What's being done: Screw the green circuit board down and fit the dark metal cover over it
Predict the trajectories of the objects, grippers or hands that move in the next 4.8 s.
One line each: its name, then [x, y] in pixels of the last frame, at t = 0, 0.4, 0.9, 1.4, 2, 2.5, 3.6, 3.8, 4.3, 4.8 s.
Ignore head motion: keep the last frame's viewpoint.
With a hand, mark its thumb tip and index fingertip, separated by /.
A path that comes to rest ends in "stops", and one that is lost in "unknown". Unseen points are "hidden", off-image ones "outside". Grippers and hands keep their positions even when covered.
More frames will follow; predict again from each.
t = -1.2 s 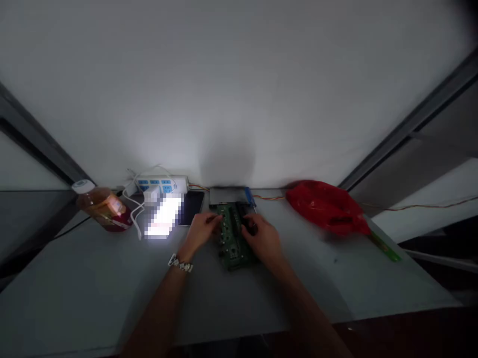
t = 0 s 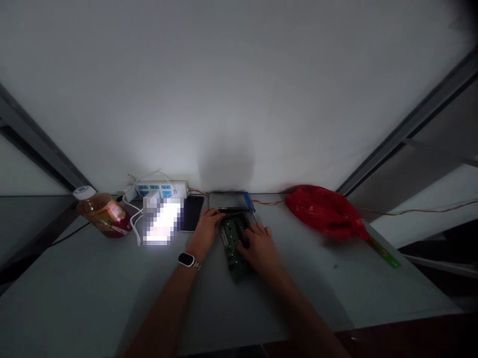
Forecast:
blue-handled screwdriver: [252, 212] [252, 212] [252, 212] [252, 212] [252, 212] [252, 212] [272, 223] stops
left hand: [223, 217]/[229, 217] [214, 213]/[218, 212] [212, 219]/[213, 219] [212, 221]/[215, 222] [212, 219]/[214, 220] [220, 219]/[221, 219] [223, 217]/[220, 232] [224, 218]/[220, 234] [224, 218]/[224, 231] [223, 217]/[224, 232]
right hand: [241, 241]/[245, 244] [254, 237]/[251, 227] [247, 241]/[243, 225] [246, 240]/[245, 223] [247, 238]/[245, 222] [245, 230]/[247, 221] [252, 221]/[252, 225] stops

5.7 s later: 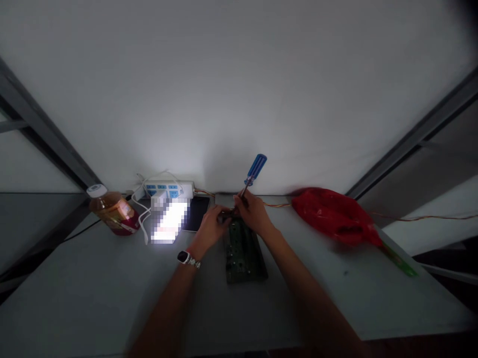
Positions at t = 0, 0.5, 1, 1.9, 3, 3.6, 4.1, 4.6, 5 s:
blue-handled screwdriver: [247, 185] [241, 180] [242, 186] [236, 187] stops
left hand: [231, 218]/[232, 212] [232, 219]/[228, 219] [231, 220]/[231, 221] [232, 214]/[233, 212] [236, 209]/[232, 211] stops
right hand: [235, 197]/[237, 202] [231, 193]/[232, 197] [231, 199]/[233, 203] [231, 197]/[231, 202] [229, 197]/[238, 204] [233, 197]/[227, 198] [230, 197]/[236, 199] [233, 198]/[232, 199] [232, 196]/[236, 198]

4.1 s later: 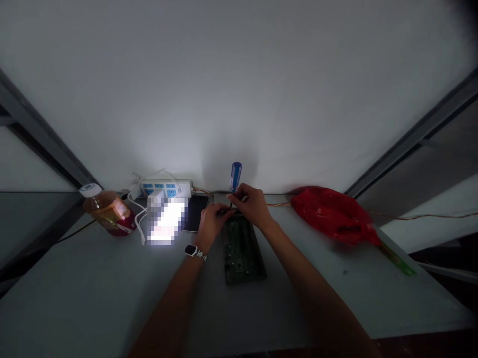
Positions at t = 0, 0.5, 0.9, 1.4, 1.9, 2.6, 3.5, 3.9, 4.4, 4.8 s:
right hand: [229, 196]/[235, 199] [232, 197]/[231, 198] [231, 196]/[235, 198] [230, 197]/[233, 201] [230, 197]/[229, 195] [230, 196]/[236, 201] [232, 194]/[232, 190] [234, 193]/[234, 190] [228, 187]/[242, 193] [232, 190]/[232, 188]

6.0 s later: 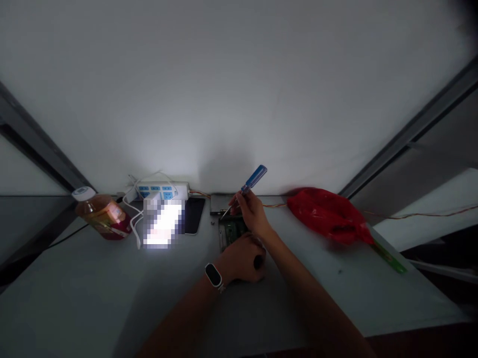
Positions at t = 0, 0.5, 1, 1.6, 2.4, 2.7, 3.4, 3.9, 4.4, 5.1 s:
blue-handled screwdriver: [243, 192] [238, 194] [237, 194] [262, 199] [269, 207] [271, 206] [269, 208] [270, 208] [270, 208] [275, 204]
left hand: [262, 269]/[261, 269] [262, 270]/[261, 268] [262, 271]/[261, 269] [239, 229]/[231, 231] [232, 233]/[234, 234] [231, 233]/[233, 233] [229, 232]/[236, 225] [232, 231]/[236, 227] [230, 230]/[236, 226] [234, 227]/[239, 221]
right hand: [238, 195]/[234, 199] [231, 199]/[227, 205] [231, 199]/[227, 205] [260, 198]/[255, 201] [262, 208]/[263, 206] [260, 209]/[264, 206] [255, 213]/[259, 209] [256, 212]/[260, 208] [255, 213]/[259, 208] [260, 209]/[260, 212]

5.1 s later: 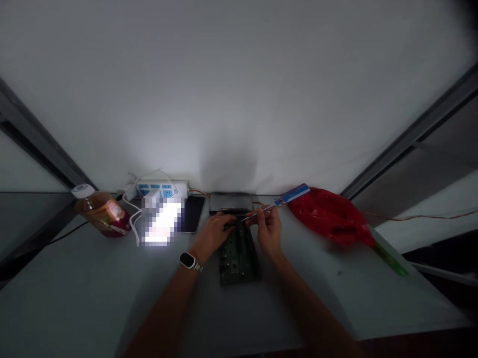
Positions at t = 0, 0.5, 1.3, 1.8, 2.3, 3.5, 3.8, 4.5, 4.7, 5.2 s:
blue-handled screwdriver: [274, 204] [286, 201] [243, 185] [244, 189] stops
left hand: [232, 226]/[238, 221] [237, 216]/[239, 216] [237, 213]/[239, 210] stops
right hand: [258, 208]/[259, 211] [273, 203]/[273, 207] [236, 196]/[237, 194] [236, 198]/[239, 197] [241, 198]/[236, 194] [239, 196]/[239, 199] [237, 195]/[246, 204] [236, 197]/[243, 204] stops

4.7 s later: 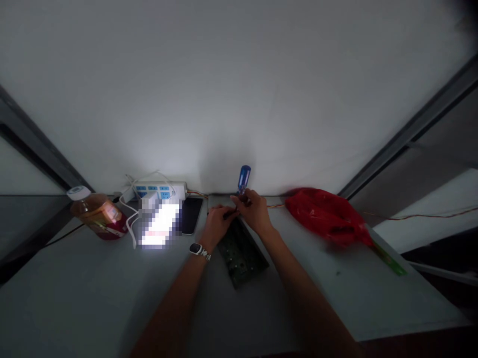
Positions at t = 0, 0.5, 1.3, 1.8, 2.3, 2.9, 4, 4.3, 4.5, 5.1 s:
green circuit board in dark metal tray: [240, 252] [240, 252] [240, 252] [241, 252] [240, 250] [250, 257] [237, 252] stops
blue-handled screwdriver: [240, 192] [239, 191] [241, 192] [239, 191] [252, 187] [278, 210] [270, 208] [241, 200] [233, 199] [268, 211]
left hand: [237, 213]/[238, 211] [238, 212]/[236, 209] [237, 214]/[237, 211] [236, 213]/[238, 214] [226, 217]/[230, 217] [244, 241]/[244, 230] [243, 251]/[230, 259] [238, 254]/[226, 259] [238, 253]/[226, 259] [227, 225]/[225, 218]
right hand: [234, 198]/[239, 203] [235, 198]/[240, 202] [234, 198]/[243, 206] [235, 200]/[238, 203] [245, 195]/[244, 196] [268, 210]/[276, 208] [257, 212]/[261, 213] [230, 205]/[228, 208] [221, 206]/[220, 210] [258, 209]/[259, 211]

